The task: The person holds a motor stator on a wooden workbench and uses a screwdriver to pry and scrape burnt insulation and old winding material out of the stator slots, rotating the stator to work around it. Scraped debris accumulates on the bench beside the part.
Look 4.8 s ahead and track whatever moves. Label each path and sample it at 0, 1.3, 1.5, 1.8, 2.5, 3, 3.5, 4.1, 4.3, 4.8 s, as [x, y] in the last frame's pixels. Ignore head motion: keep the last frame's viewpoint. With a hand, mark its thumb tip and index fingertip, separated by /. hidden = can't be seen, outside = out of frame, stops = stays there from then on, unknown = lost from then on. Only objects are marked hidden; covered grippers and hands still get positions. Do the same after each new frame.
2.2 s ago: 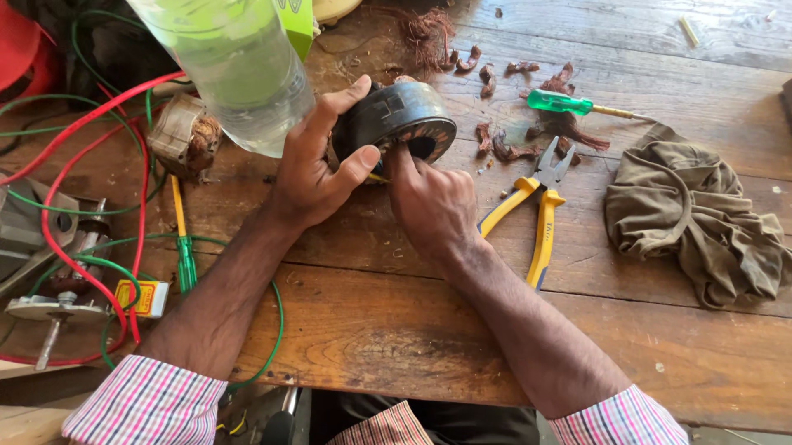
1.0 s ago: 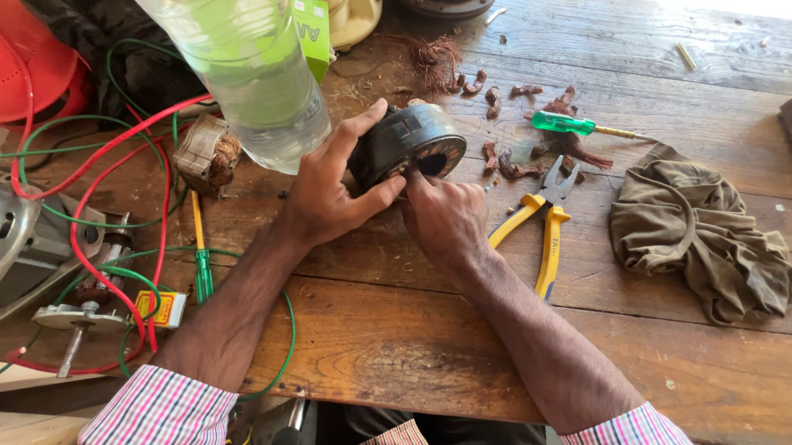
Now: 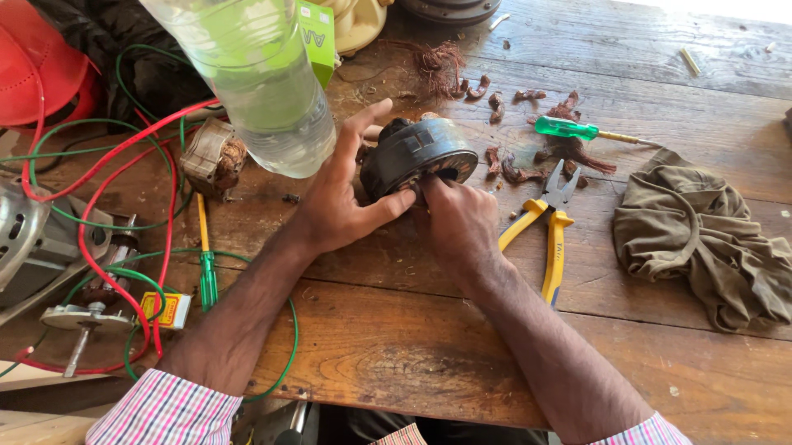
small yellow screwdriver: hidden [451, 208] [435, 200] [435, 211] [421, 220] [450, 235] [448, 229] [457, 222] [448, 221] [441, 215]
left hand: [407, 198]/[384, 105] [406, 197]/[387, 113] [401, 195]/[390, 112] [404, 212]/[400, 127] [406, 220]/[398, 137] [405, 221]/[398, 136] [408, 215]/[401, 136] [408, 216]/[400, 135] [403, 213]/[400, 133] [408, 203]/[402, 135]
right hand: [416, 203]/[422, 186] [438, 220]/[439, 186] [442, 214]/[436, 186] [445, 230]/[441, 207] [437, 242]/[425, 218] [439, 243]/[423, 220] [437, 239]/[424, 216] [443, 233]/[428, 210] [440, 234]/[426, 212] [438, 228]/[434, 205]

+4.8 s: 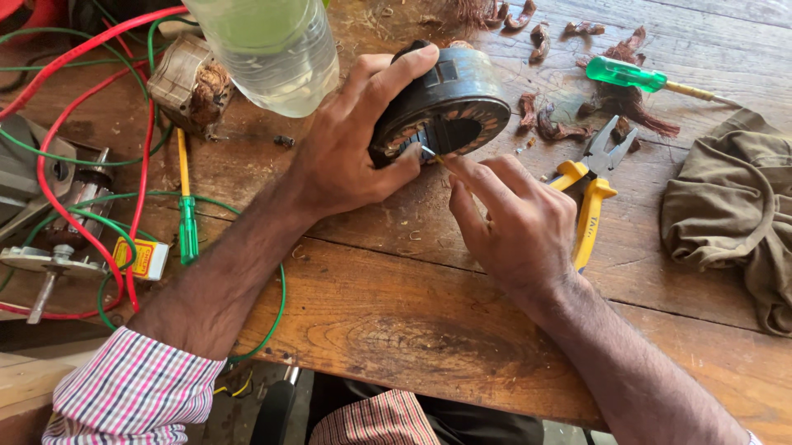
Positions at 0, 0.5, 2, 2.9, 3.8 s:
small yellow screwdriver: [458, 171] [447, 177] [458, 196] [454, 191] [500, 170]
left hand: [420, 153]/[418, 62] [413, 171]/[416, 60] [412, 169]/[418, 56] [413, 165]/[428, 51] [416, 163]/[422, 55]
right hand: [453, 186]/[451, 158] [452, 192]/[445, 169] [439, 192]/[433, 174] [442, 195]/[442, 167] [483, 155]/[487, 144]

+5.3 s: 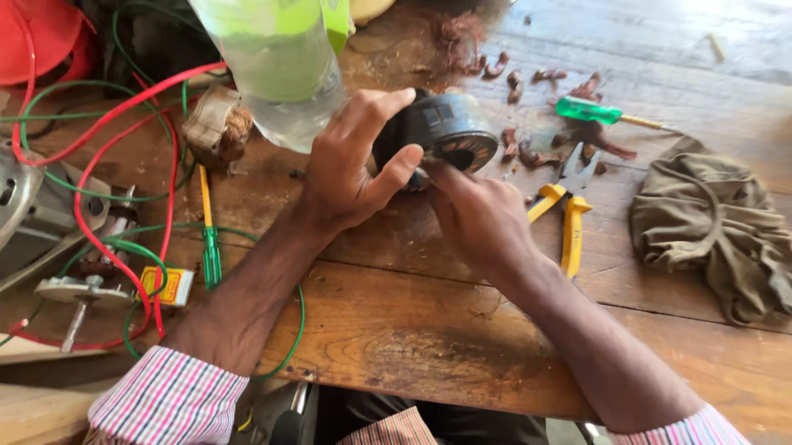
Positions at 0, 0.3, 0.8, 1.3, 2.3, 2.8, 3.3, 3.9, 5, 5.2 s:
small yellow screwdriver: hidden hidden hidden [438, 180] [430, 175] [437, 193] [458, 211] [446, 196] [444, 203] [423, 181]
left hand: [414, 151]/[405, 92] [417, 149]/[407, 92] [413, 152]/[405, 96] [413, 153]/[402, 100] [413, 154]/[395, 90] [412, 152]/[387, 76] [410, 149]/[382, 68] [412, 152]/[388, 74] [414, 152]/[393, 78] [415, 151]/[406, 96]
right hand: [430, 191]/[425, 168] [435, 183]/[433, 175] [425, 184]/[431, 167] [434, 176]/[446, 161] [430, 161]/[445, 174] [426, 185]/[437, 163] [420, 190]/[417, 184] [411, 198]/[412, 173] [423, 190]/[428, 158] [429, 188]/[422, 164]

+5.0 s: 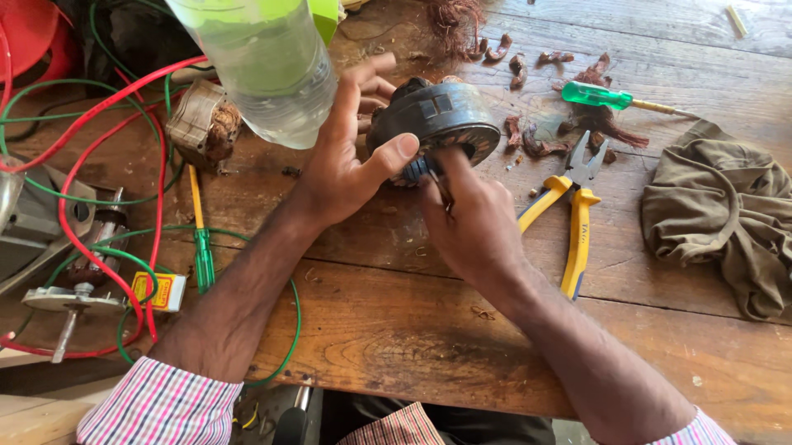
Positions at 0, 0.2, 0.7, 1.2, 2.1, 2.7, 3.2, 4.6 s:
small yellow screwdriver: [445, 198] [423, 174] [418, 171] [417, 170] [431, 179] [441, 185] [456, 204] [454, 215]
left hand: [412, 145]/[388, 65] [413, 144]/[403, 85] [413, 141]/[403, 86] [413, 140]/[405, 88] [409, 141]/[407, 94] [408, 140]/[408, 91] [402, 147]/[411, 99] [413, 192]/[436, 109]
right hand: [423, 185]/[428, 151] [430, 182]/[422, 156] [419, 174]/[430, 165] [425, 173]/[434, 159] [431, 158]/[441, 166] [439, 188]/[442, 159] [436, 209]/[450, 190] [442, 216]/[433, 190]

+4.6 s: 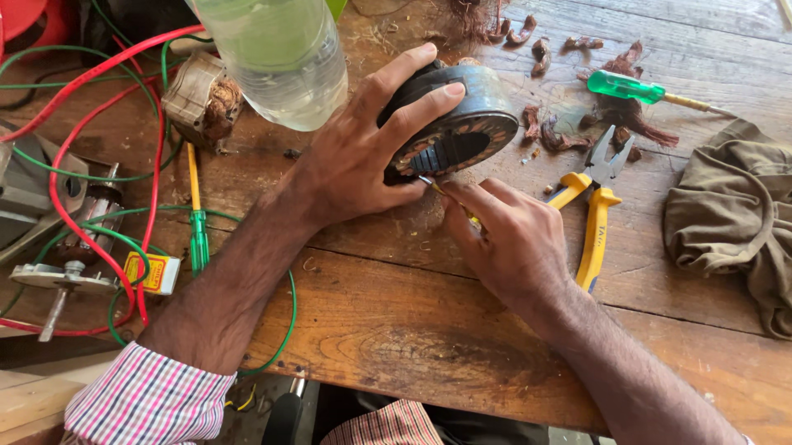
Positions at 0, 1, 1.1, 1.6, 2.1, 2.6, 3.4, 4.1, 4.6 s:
small yellow screwdriver: [463, 209] [463, 209] [463, 209] [462, 211] [440, 182] [465, 211] [465, 208] [492, 180] [458, 196]
right hand: [450, 210]/[443, 181] [450, 205]/[444, 182] [450, 208]/[443, 186] [449, 209]/[442, 184] [449, 212]/[443, 180] [447, 202]/[444, 180] [449, 204]/[443, 180] [472, 175]/[477, 149] [435, 189]/[436, 157]

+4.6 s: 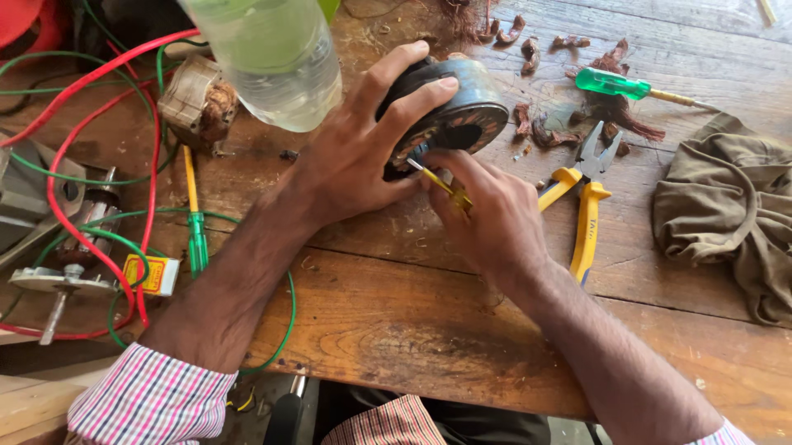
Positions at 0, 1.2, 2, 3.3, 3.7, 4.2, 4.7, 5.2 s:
dark round motor stator: [443, 116] [445, 113] [445, 111] [444, 112] [439, 116] [426, 121] stops
small yellow screwdriver: [452, 193] [442, 169] [421, 170] [421, 164] [460, 199] [442, 197] [435, 198] [433, 193]
left hand: [426, 176]/[442, 88] [429, 177]/[439, 88] [424, 179]/[446, 86] [421, 184]/[446, 84] [423, 173]/[443, 85] [413, 185]/[402, 99] [409, 183]/[430, 89] [411, 180]/[421, 96]
right hand: [429, 186]/[429, 155] [429, 173]/[430, 143] [423, 178]/[433, 140] [434, 155]/[442, 139] [444, 212]/[444, 166] [451, 224]/[442, 187] [445, 226]/[434, 190] [446, 219]/[439, 186]

